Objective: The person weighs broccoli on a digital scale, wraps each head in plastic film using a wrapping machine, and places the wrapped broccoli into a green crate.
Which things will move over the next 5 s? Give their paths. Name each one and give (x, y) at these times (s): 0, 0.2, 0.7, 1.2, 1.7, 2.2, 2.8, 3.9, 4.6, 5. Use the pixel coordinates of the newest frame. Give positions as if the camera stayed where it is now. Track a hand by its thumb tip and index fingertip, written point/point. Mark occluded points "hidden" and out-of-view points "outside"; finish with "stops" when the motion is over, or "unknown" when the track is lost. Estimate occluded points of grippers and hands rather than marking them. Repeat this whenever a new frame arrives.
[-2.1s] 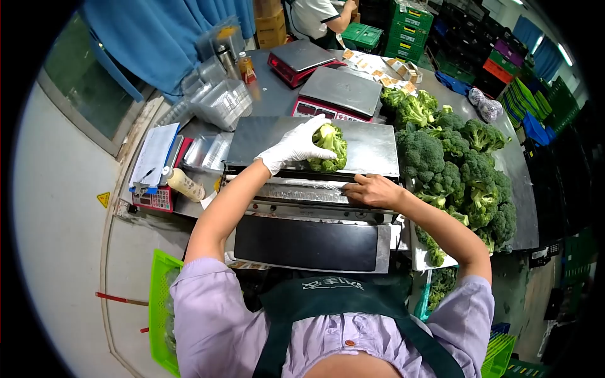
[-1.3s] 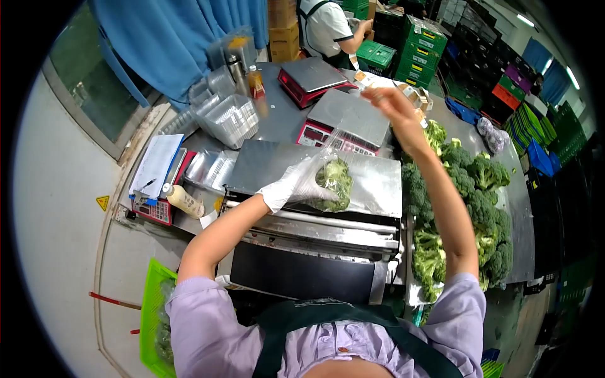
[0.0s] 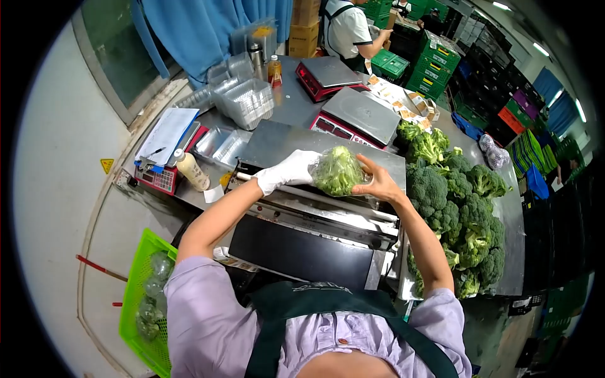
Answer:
small broccoli head: (337, 172) (334, 227) (315, 284) (315, 284) (317, 281) (305, 296) (299, 339) (295, 319) (217, 309) (158, 332)
clear plastic wrapping film: (320, 189) (312, 211) (295, 247) (304, 250) (304, 246) (318, 206) stops
left hand: (322, 180)/(326, 161) (324, 238)/(324, 219) (302, 269)/(310, 289) (269, 264)/(268, 280) (270, 253)/(265, 258) (305, 260)/(316, 262) (319, 309)/(329, 307) (298, 341)/(300, 301) (201, 303)/(195, 291) (139, 329)/(145, 327)
right hand: (352, 191)/(360, 154) (351, 225)/(353, 204) (336, 291)/(331, 303) (358, 285)/(359, 304) (359, 269)/(362, 282) (320, 275)/(326, 276) (284, 277)/(300, 278) (261, 297)/(263, 297) (205, 277)/(210, 286) (202, 305)/(201, 300)

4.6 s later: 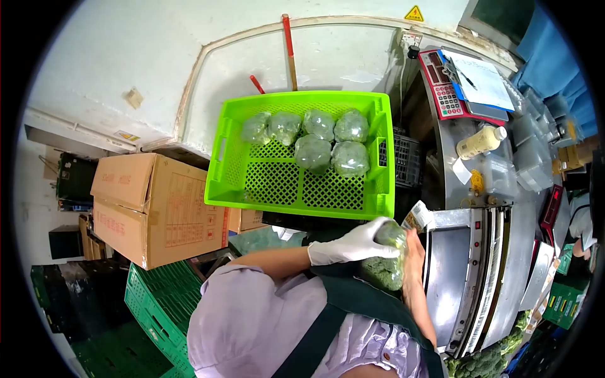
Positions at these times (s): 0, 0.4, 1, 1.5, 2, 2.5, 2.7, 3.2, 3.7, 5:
small broccoli head: (385, 260) (284, 169) (282, 152) hidden hidden hidden hidden hidden hidden hidden
medium broccoli head: outside outside outside outside outside outside outside (532, 337) (541, 297) (520, 288)
left hand: (395, 251)/(392, 223) (271, 143)/(277, 147) (277, 128)/(266, 130) (263, 138)/(268, 140) (428, 131)/(427, 124) (487, 209)/(489, 201) (487, 213)/(488, 204) (491, 229)/(493, 225) (473, 225)/(478, 220) (507, 277)/(514, 271)
right hand: (413, 230)/(399, 233) (363, 222)/(363, 214) (365, 238)/(363, 238) (382, 259)/(381, 256) outside outside outside (528, 345)/(530, 347) (539, 302)/(541, 311) (528, 292)/(522, 296)

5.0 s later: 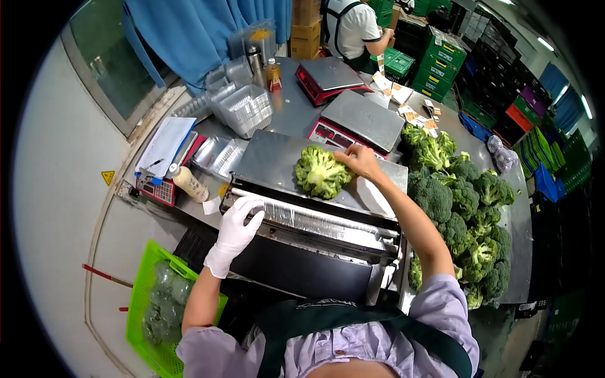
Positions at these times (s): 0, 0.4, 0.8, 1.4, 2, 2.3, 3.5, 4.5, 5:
medium broccoli head: (322, 171) (322, 172) (322, 172) (324, 170) (314, 271) (304, 296) (302, 307) (320, 352) (330, 343)
clear plastic wrapping film: (312, 221) (312, 217) (316, 233) (316, 198) (291, 235) (284, 251) (310, 220) stops
left hand: (262, 215)/(260, 204) (268, 213)/(275, 209) (250, 229)/(249, 229) (307, 199)/(305, 144) (300, 260)/(301, 265) (292, 269)/(297, 302) (291, 290)/(291, 284) (317, 308)/(331, 305) (305, 314)/(315, 315)
right hand: (335, 156)/(347, 160) (358, 230)/(353, 226) (379, 256)/(375, 255) (335, 205)/(352, 157) (339, 269)/(338, 283) (329, 277)/(323, 305) (308, 268)/(316, 278) (253, 351)/(244, 344) (276, 340)/(282, 337)

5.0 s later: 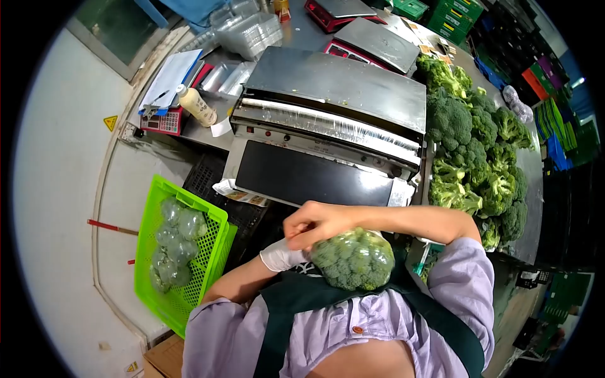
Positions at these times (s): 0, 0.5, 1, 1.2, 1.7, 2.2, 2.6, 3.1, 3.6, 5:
medium broccoli head: (353, 260) (360, 202) (229, 205) (200, 227) (180, 238) (147, 278) (156, 305) (171, 296) (169, 295) hidden
left hand: (322, 229)/(333, 231) (323, 202)/(347, 192) (198, 221)/(229, 196) (180, 245)/(197, 217) (159, 264)/(176, 230) (153, 291)/(150, 281) (158, 305)/(156, 309) (178, 296)/(179, 298) (168, 290)/(179, 297) (216, 140)/(213, 131)
right hand: (292, 249)/(299, 247) (417, 152)/(389, 178) (242, 139)/(220, 164) (212, 159)/(205, 178) (193, 197)/(196, 205) (208, 211)/(209, 210) (204, 229)/(211, 230) (210, 242)/(215, 241) (219, 250)/(221, 247) (449, 146)/(466, 125)

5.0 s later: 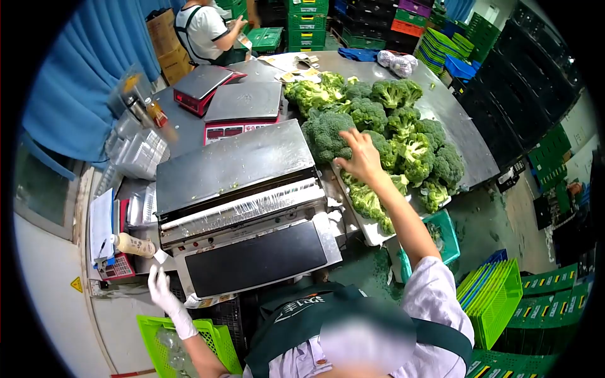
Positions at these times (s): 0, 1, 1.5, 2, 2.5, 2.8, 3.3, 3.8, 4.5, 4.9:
large broccoli head: (329, 135) (310, 112) (226, 158) (220, 163) (220, 163) (220, 163) (220, 163) (220, 163) (222, 158) (219, 163)
clear plastic wrapping film: (244, 210) (244, 210) (244, 210) (244, 208) (247, 218) (243, 211) (245, 184) (231, 185) (238, 190) (238, 190)
left hand: (160, 274)/(154, 267) (210, 210)/(193, 188) (207, 164)/(204, 162) (199, 218)/(203, 213) (192, 246)/(193, 242) (186, 236)/(187, 233) (203, 175)/(195, 168) (203, 170)/(195, 178) (214, 169)/(204, 168) (180, 160)/(186, 163)
right hand: (339, 161)/(342, 133) (324, 96)/(318, 104) (249, 148)/(246, 158) (288, 190)/(273, 189) (308, 207)/(302, 206) (302, 198)/(297, 199) (280, 149)/(278, 153) (243, 171)/(249, 165) (228, 175)/(225, 130) (231, 170)/(225, 136)

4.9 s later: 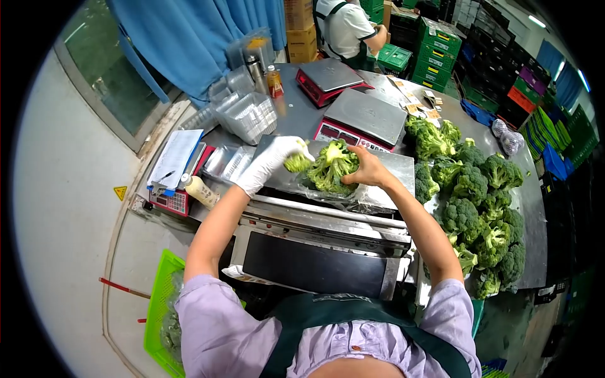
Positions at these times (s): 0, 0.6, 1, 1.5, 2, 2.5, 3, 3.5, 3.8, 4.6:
large broccoli head: (334, 168) (371, 116) (384, 114) (381, 114) (392, 116) (449, 180) (522, 272) (397, 179) (327, 163) (331, 162)
small broccoli floret: (297, 162) (267, 205) (266, 229) (272, 230) (271, 240) (358, 250) hidden hidden hidden hidden
clear plastic wrapping film: (331, 198) (331, 198) (331, 198) (331, 198) (331, 198) (331, 198) (331, 198) (331, 198) (341, 201) (333, 228)
left hand: (301, 149)/(305, 154) (257, 197)/(270, 195) (258, 220)/(268, 218) (264, 223)/(275, 220) (263, 232)/(272, 228) (357, 238)/(365, 240) (470, 309)/(476, 298) (345, 215)/(344, 204) (328, 209)/(327, 200) (286, 226)/(287, 231)
right hand: (343, 181)/(348, 145) (381, 122)/(390, 115) (384, 116)/(398, 112) (379, 111)/(394, 110) (401, 119)/(405, 125) (456, 188)/(466, 196) (521, 281)/(525, 291) (408, 179)/(421, 183) (337, 165)/(347, 160) (389, 245)/(385, 242)

